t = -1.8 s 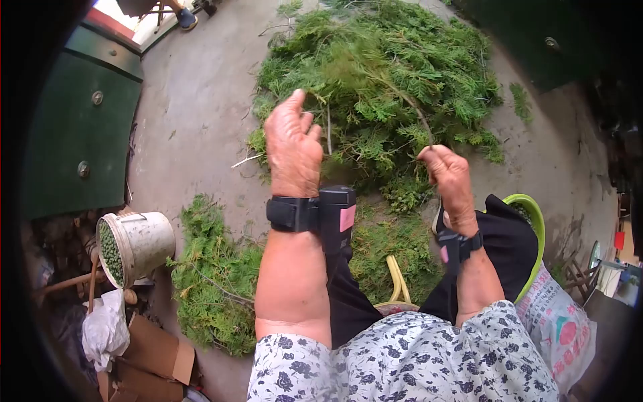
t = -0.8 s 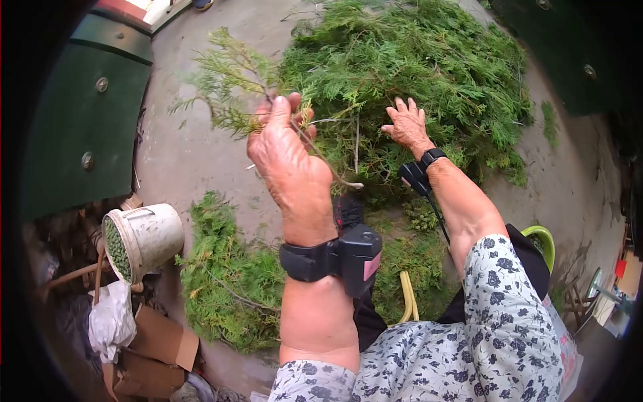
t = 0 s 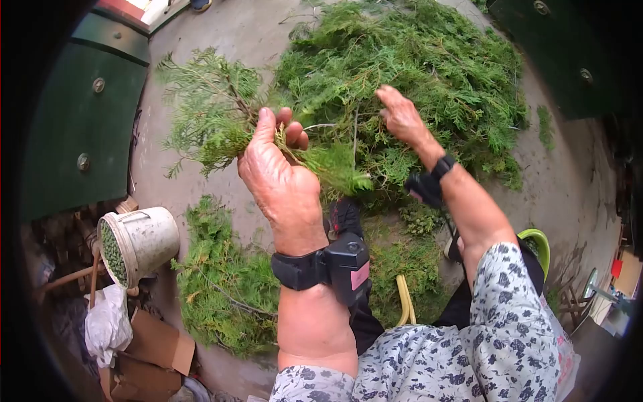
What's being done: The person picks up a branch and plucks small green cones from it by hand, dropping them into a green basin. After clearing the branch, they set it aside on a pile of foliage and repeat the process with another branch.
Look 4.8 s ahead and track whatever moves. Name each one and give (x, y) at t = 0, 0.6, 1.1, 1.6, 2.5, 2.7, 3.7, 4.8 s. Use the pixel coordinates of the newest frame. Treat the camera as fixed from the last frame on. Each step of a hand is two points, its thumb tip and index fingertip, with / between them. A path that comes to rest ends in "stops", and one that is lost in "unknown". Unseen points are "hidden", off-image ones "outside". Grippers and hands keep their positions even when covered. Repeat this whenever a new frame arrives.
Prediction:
bunch of green cypress branches: (241, 119) (257, 127) (279, 131) (298, 121) (386, 115) (334, 128) (294, 133) (211, 167)
left hand: (262, 110)/(267, 115) (263, 110)/(265, 114) (283, 107)/(290, 109) (314, 101)/(317, 105) (452, 152)/(455, 125) (327, 121)/(344, 100) (298, 135)/(301, 110) (205, 180)/(209, 152)
right hand: (385, 110)/(375, 90) (437, 163)/(439, 161) (421, 181)/(446, 178) (433, 166)/(438, 171) (467, 147)/(464, 129) (486, 144)/(481, 138) (432, 186)/(428, 185) (410, 116)/(412, 110)

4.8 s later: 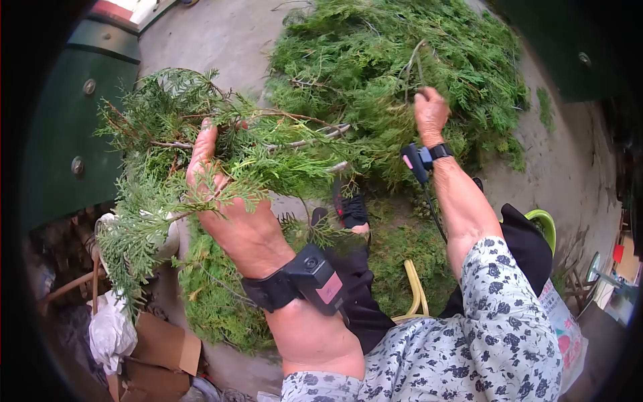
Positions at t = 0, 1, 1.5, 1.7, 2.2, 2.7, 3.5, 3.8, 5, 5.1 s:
bunch of green cypress branches: (211, 146) (222, 133) (398, 108) (399, 138) (355, 158) (210, 280) (222, 286) stops
left hand: (205, 157)/(208, 129) (244, 136)/(237, 116) (370, 135)/(366, 97) (391, 135)/(409, 103) (342, 144)/(342, 102) (181, 308)/(191, 291) (253, 305)/(245, 302) (211, 277)/(210, 266) (347, 88)/(353, 91) (349, 88)/(354, 89)
right hand: (416, 95)/(417, 89) (396, 88)/(398, 79) (565, 138)/(554, 122) (471, 152)/(470, 128) (495, 179)/(490, 151) (496, 187)/(492, 169) (483, 193)/(480, 181) (489, 191)/(486, 180) (419, 134)/(419, 132) (435, 137)/(434, 134)

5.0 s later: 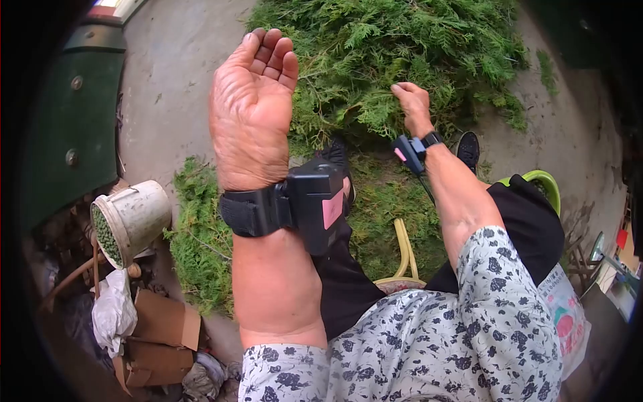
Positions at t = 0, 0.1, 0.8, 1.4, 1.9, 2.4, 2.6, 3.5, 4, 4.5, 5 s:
bunch of green cypress branches: (382, 109) (381, 106) (465, 101) (380, 100) (277, 53) (425, 38) (380, 35) (214, 69) (269, 55) (272, 53) (325, 36)
left hand: (250, 36)/(262, 37) (253, 35)/(264, 35) (459, 125)/(438, 73) (384, 27)/(376, 23) (262, 27)/(265, 28) (450, 74)/(449, 58) (411, 34)/(421, 27) (214, 28)/(229, 26) (294, 59)/(284, 27) (276, 60)/(277, 23) (311, 65)/(331, 33)
right hand: (394, 87)/(396, 85) (412, 89)/(412, 86) (480, 44)/(464, 30) (470, 120)/(458, 120) (490, 115)/(486, 107) (455, 119)/(445, 103) (446, 127)/(430, 106) (373, 109)/(370, 112) (344, 111)/(334, 102) (419, 107)/(420, 106) (381, 85)/(372, 70)

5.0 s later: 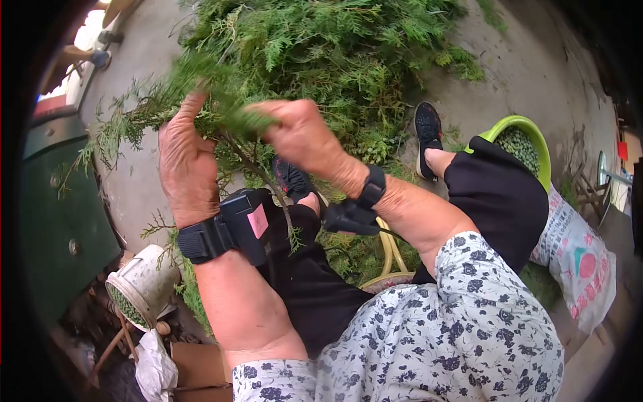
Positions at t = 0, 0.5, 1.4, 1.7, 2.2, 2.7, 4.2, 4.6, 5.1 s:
bunch of green cypress branches: (196, 106) (189, 112) (169, 108) (172, 136) (155, 163) (148, 177) (134, 208) (135, 222) (131, 232)
left hand: (200, 134)/(202, 98) (201, 110)/(201, 85) (211, 120)/(199, 75) (166, 108)/(171, 102) (150, 145)/(133, 125) (146, 158)/(130, 136) (119, 175)/(132, 171) (115, 200)/(126, 193) (114, 215)/(127, 203)
right hand: (261, 121)/(249, 110) (308, 87)/(313, 75) (274, 105)/(247, 91) (254, 149)/(234, 145) (356, 70)/(368, 72) (321, 119)/(327, 100) (296, 146)/(295, 136) (272, 149)/(278, 138) (300, 123)/(304, 117)

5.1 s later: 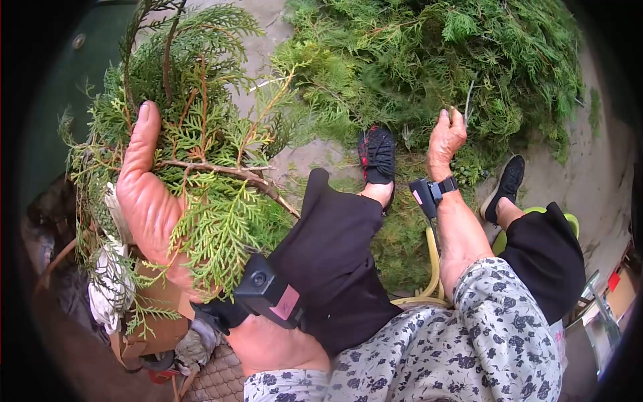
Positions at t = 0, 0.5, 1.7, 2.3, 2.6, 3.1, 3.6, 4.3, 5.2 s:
bunch of green cypress branches: (186, 156) (190, 157) (245, 73) (262, 62) (272, 30) (325, 15) (268, 63) (337, 32) (109, 208)
left hand: (157, 102)/(201, 87) (163, 100)/(204, 92) (230, 151)/(228, 66) (267, 87)/(241, 56) (346, 22)/(271, 34) (379, 28)/(354, 25) (290, 131)/(290, 23) (406, 20)/(349, 3) (132, 401)/(97, 353)
right hand: (437, 109)/(442, 104) (352, 111)/(355, 105) (483, 102)/(481, 85) (454, 102)/(457, 71) (476, 112)/(510, 41) (435, 143)/(423, 63) (464, 93)/(456, 95) (556, 210)/(541, 195) (559, 267)/(561, 242)

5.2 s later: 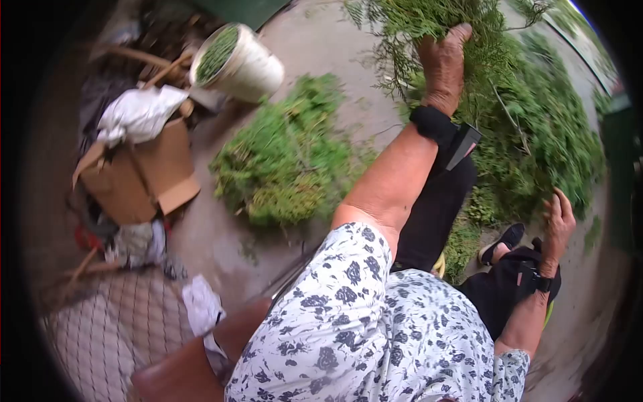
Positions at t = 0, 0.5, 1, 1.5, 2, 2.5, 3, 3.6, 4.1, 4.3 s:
bunch of green cypress branches: (447, 30) (225, 142) (258, 168) (280, 152) stops
green cypress branch: hidden hidden hidden hidden hidden hidden hidden (514, 172) (524, 175) (546, 168)
left hand: (463, 30)/(451, 21) (204, 149)/(213, 137) (255, 176)/(248, 184) (287, 176)/(269, 165) (283, 175)/(271, 160) (352, 89)/(350, 82) (566, 110)/(563, 113) (557, 100)/(555, 102) (555, 103)/(553, 105) (560, 112)/(553, 108)
right hand: (556, 196)/(555, 188) (538, 199)/(536, 193) (533, 213)/(533, 210) (520, 230)/(519, 228) (513, 227)/(512, 225) (519, 229)/(516, 226) (516, 216)/(513, 216) (530, 177)/(526, 181) (545, 182)/(541, 190) (565, 186)/(563, 181)

